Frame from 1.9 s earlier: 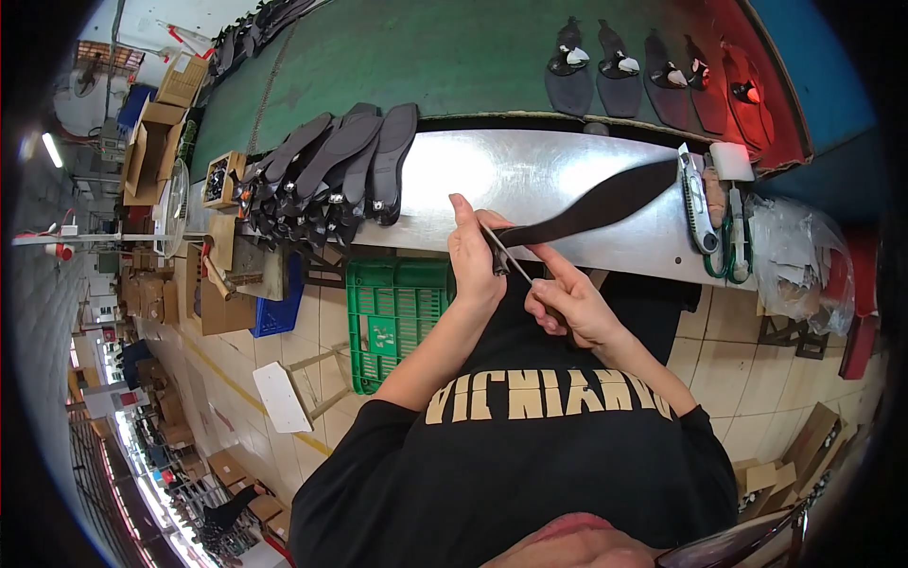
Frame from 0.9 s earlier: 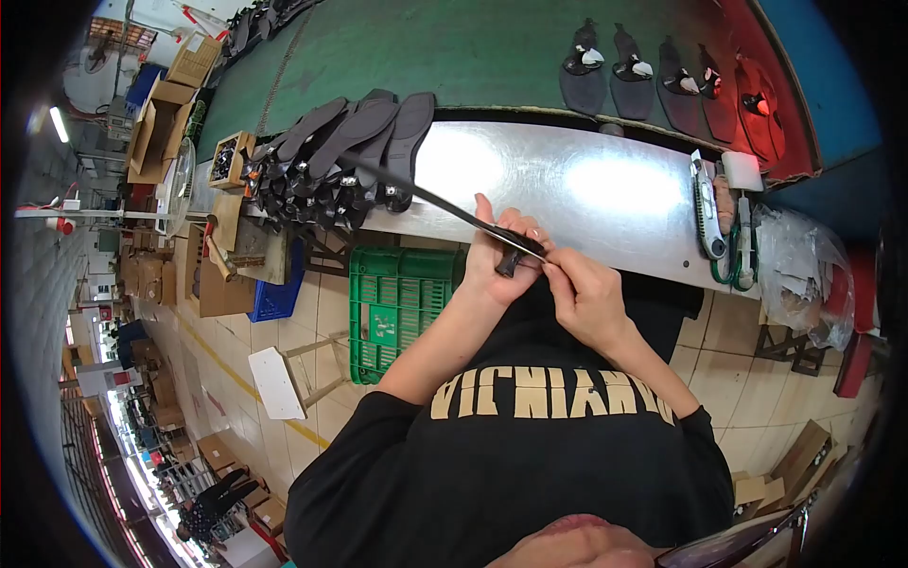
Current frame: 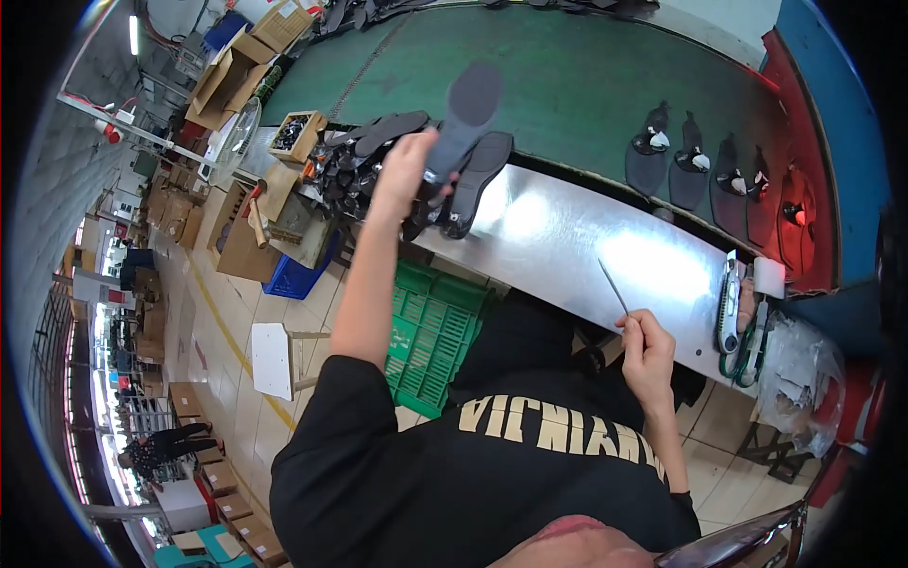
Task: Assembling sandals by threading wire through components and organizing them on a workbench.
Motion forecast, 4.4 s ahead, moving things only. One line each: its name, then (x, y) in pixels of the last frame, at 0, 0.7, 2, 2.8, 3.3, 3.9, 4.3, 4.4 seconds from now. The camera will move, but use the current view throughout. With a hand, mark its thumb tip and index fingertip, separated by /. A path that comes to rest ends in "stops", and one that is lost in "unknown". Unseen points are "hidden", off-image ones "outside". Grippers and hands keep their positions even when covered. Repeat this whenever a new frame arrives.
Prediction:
wooden-handled awl: (627, 314) (697, 271) (700, 293) stops
black sandal sole: (648, 156) (648, 156) (642, 305) (631, 325) (628, 336) (621, 348) (616, 350) (615, 353)
glossy black heel: (650, 142) (650, 142) (603, 280) (607, 291) (599, 294) (603, 308) (605, 322) (603, 326)
left hand: (430, 134)/(437, 141) (629, 146)/(614, 126) (587, 278)/(601, 253) (593, 294)/(608, 260) (582, 297)/(599, 264) (577, 312)/(601, 286) (568, 325)/(598, 307) (569, 326)/(599, 309)
right hand: (632, 319)/(624, 325) (696, 305)/(703, 277) (629, 330)/(658, 320) (623, 341)/(638, 300) (624, 341)/(636, 300) (622, 347)/(631, 309) (617, 352)/(627, 318) (614, 353)/(624, 319)

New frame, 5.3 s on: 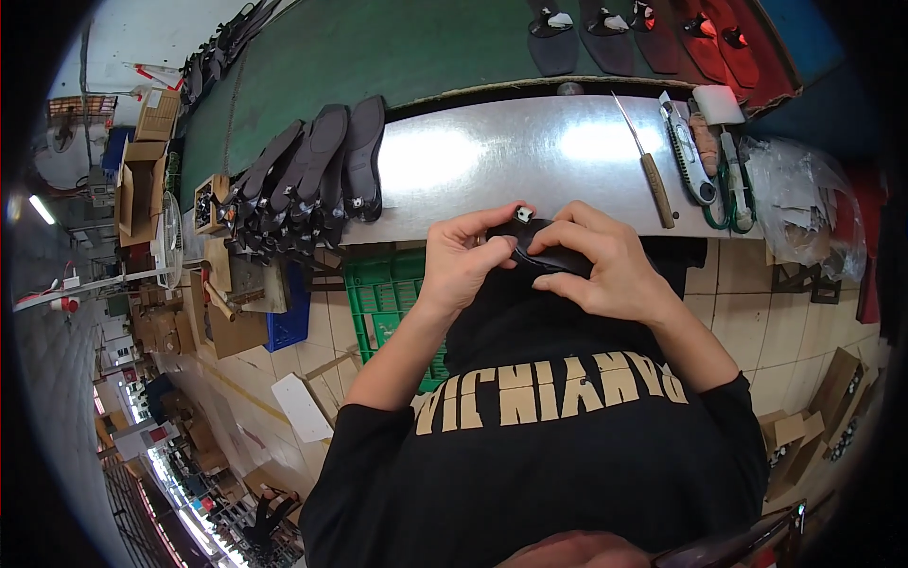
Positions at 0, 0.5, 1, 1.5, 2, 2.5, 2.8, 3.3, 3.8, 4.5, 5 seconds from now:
wooden-handled awl: (644, 155) (644, 155) (644, 155) (644, 155) (644, 155) (627, 183) (534, 258) (529, 261) (519, 243) (521, 241) (519, 256)
black sandal sole: (573, 258) (566, 248) (573, 260) (576, 266) (583, 283) (523, 175) (544, 159) (560, 177) (546, 203) (444, 151) (422, 133)
glossy black heel: (516, 231) (512, 234) (519, 253) (517, 268) (504, 267) (476, 238) (496, 239) (485, 226) (459, 235) (485, 234) (453, 213)
left hand: (509, 243)/(519, 206) (499, 237)/(513, 202) (510, 232)/(532, 222) (526, 257)/(537, 252) (515, 257)/(523, 247) (467, 209)/(485, 207) (487, 199)/(503, 206) (438, 189)/(489, 201) (378, 217)/(471, 212) (427, 184)/(471, 204) (402, 154)/(437, 165)
right hand: (549, 276)/(545, 251) (543, 270)/(543, 251) (553, 253)/(564, 247) (551, 265)/(560, 257) (550, 259)/(547, 252) (621, 189)/(614, 164) (543, 262)/(529, 214) (535, 262)/(521, 218) (533, 255)/(521, 242) (530, 252)/(531, 248) (531, 265)/(528, 265)

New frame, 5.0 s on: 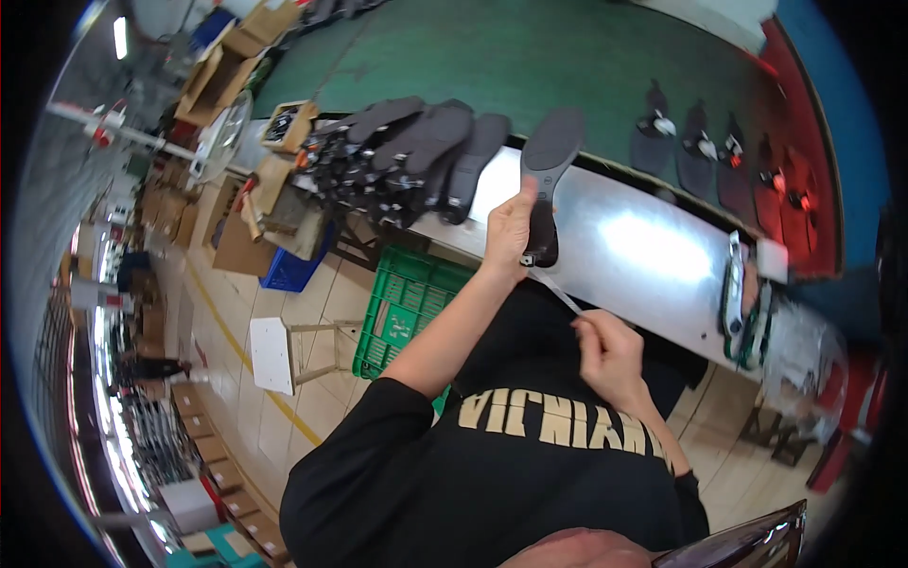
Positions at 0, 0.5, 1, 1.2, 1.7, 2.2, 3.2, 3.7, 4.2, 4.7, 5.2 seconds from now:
wooden-handled awl: (580, 314) (659, 276) (693, 257) (705, 257) (706, 266) (705, 274) stops
black sandal sole: (653, 138) (653, 138) (653, 138) (649, 137) (660, 265) (630, 295) (629, 311) (638, 311) (628, 314) (629, 315) (632, 325)
glossy black heel: (655, 125) (655, 125) (635, 122) (635, 136) (628, 242) (578, 279) (573, 287) (563, 275) (569, 291) stops
left hand: (522, 182)/(544, 206) (390, 95)/(364, 91) (652, 127)/(641, 105) (650, 135)/(643, 118) (642, 236)/(649, 217) (578, 275)/(589, 247) (577, 285)/(590, 257) (564, 267)/(575, 241) (576, 288)/(590, 258) (576, 288)/(589, 262) (562, 297)/(587, 273)
right hand: (586, 325)/(584, 324) (661, 289)/(655, 281) (693, 290)/(702, 262) (696, 292)/(709, 261) (705, 277)/(694, 245) (622, 321)/(637, 300) (618, 326)/(628, 287) (626, 328)/(639, 287) (616, 330)/(629, 288) stops

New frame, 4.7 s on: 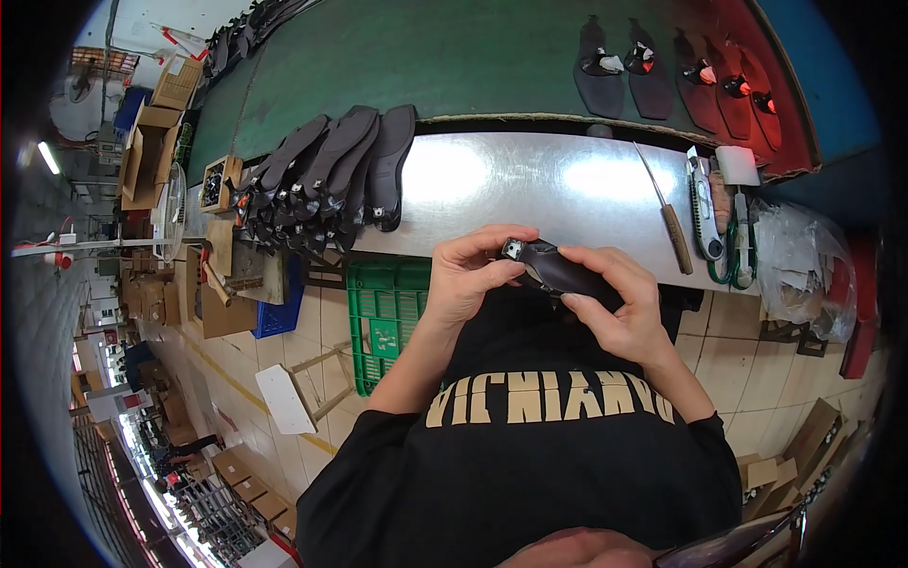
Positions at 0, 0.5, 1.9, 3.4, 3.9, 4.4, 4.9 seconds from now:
wooden-handled awl: (665, 206) (665, 206) (665, 206) (665, 206) (665, 206) (650, 209) (525, 298)
black sandal sole: (583, 281) (590, 291) (586, 298) (592, 298) (584, 289) (507, 198) (513, 209)
glossy black heel: (525, 263) (528, 267) (531, 271) (520, 293) (502, 300) (479, 265) (480, 275)
left hand: (517, 268)/(524, 237) (507, 280)/(524, 250) (521, 276)/(538, 243) (538, 279)/(542, 275) (523, 290)/(526, 281) (466, 245)/(484, 241) (467, 246)/(483, 244)
right hand: (577, 298)/(569, 253) (571, 302)/(565, 262) (556, 313)/(556, 290) (562, 290)/(569, 287) (559, 296)/(565, 290) (652, 216)/(654, 198) (530, 302)/(518, 253)

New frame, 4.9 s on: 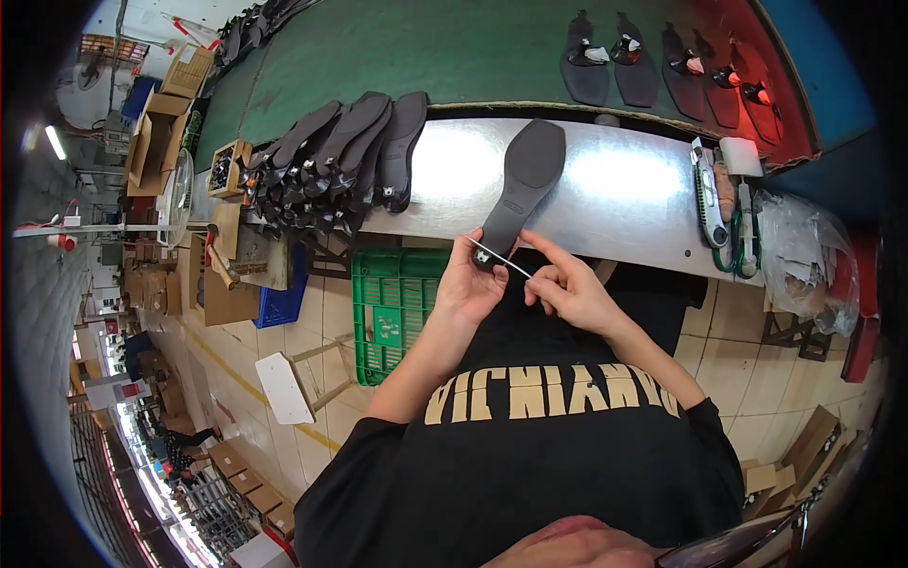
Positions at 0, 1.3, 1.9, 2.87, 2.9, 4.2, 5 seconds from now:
wooden-handled awl: (532, 278) (550, 250) (569, 254) (544, 261) (543, 260) (654, 162) (663, 191)
black sandal sole: (521, 192) (558, 170) (582, 205) (431, 185) (434, 178) hidden hidden
black sandal sole: (585, 67) (585, 67) (585, 67) (585, 67) (585, 67) (585, 67) (608, 209)
glossy black heel: (487, 257) (504, 251) (501, 247) (503, 250) (503, 248) hidden hidden
glossy black heel: (587, 54) (587, 54) (587, 54) (587, 54) (587, 54) (587, 54) (583, 201)
left hand: (475, 228)/(491, 226) (495, 201)/(518, 215) (457, 200)/(505, 228) (463, 194)/(482, 230) (463, 192)/(483, 228) (482, 77)/(460, 54) (574, 198)/(579, 178)
right hand: (537, 283)/(526, 234) (557, 265)/(543, 228) (566, 253)/(546, 235) (545, 271)/(544, 263) (545, 271)/(543, 263) (667, 199)/(663, 172) (638, 199)/(631, 167)

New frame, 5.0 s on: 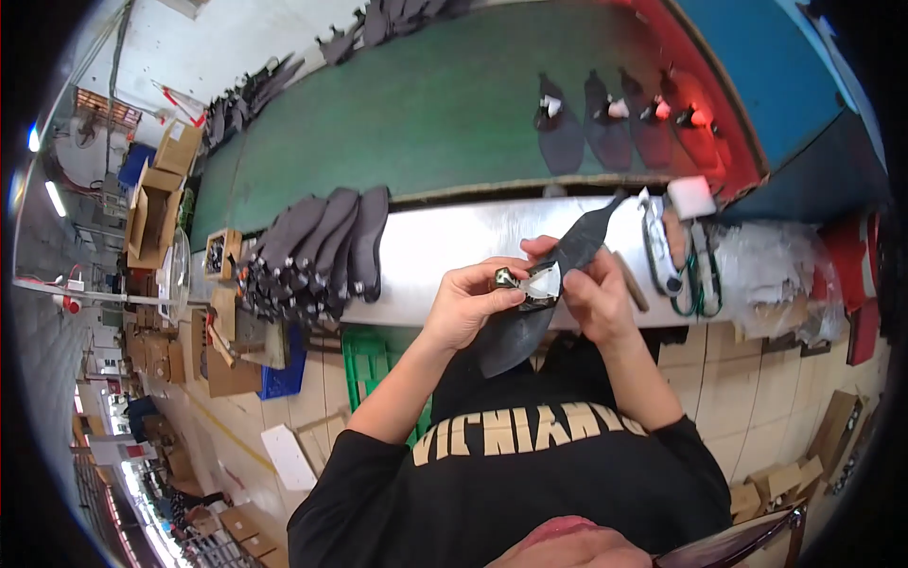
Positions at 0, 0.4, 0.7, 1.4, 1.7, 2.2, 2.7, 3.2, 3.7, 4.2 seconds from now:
black sandal sole: (542, 295) (524, 315) (525, 332) (530, 335) (532, 341) (533, 351) (540, 334) (543, 334) (540, 327) (547, 315)
glossy black heel: (528, 284) (484, 317) (475, 320) (478, 323) (481, 326) (492, 339) (496, 320) (494, 316) (493, 315) (494, 307)
left hand: (515, 285)/(520, 265) (471, 317)/(474, 292) (467, 325)/(468, 296) (473, 331)/(475, 298) (475, 335)/(476, 304) (474, 349)/(487, 325) (484, 325)/(498, 295) (490, 321)/(502, 289) (484, 314)/(499, 285) (488, 287)/(509, 274)
right hand: (570, 282)/(564, 250) (524, 346)/(546, 328) (523, 353)/(518, 308) (528, 352)/(519, 314) (528, 352)/(516, 315) (525, 358)/(511, 322) (528, 341)/(518, 320) (524, 348)/(516, 329) (520, 344)/(519, 332) (535, 311)/(545, 302)

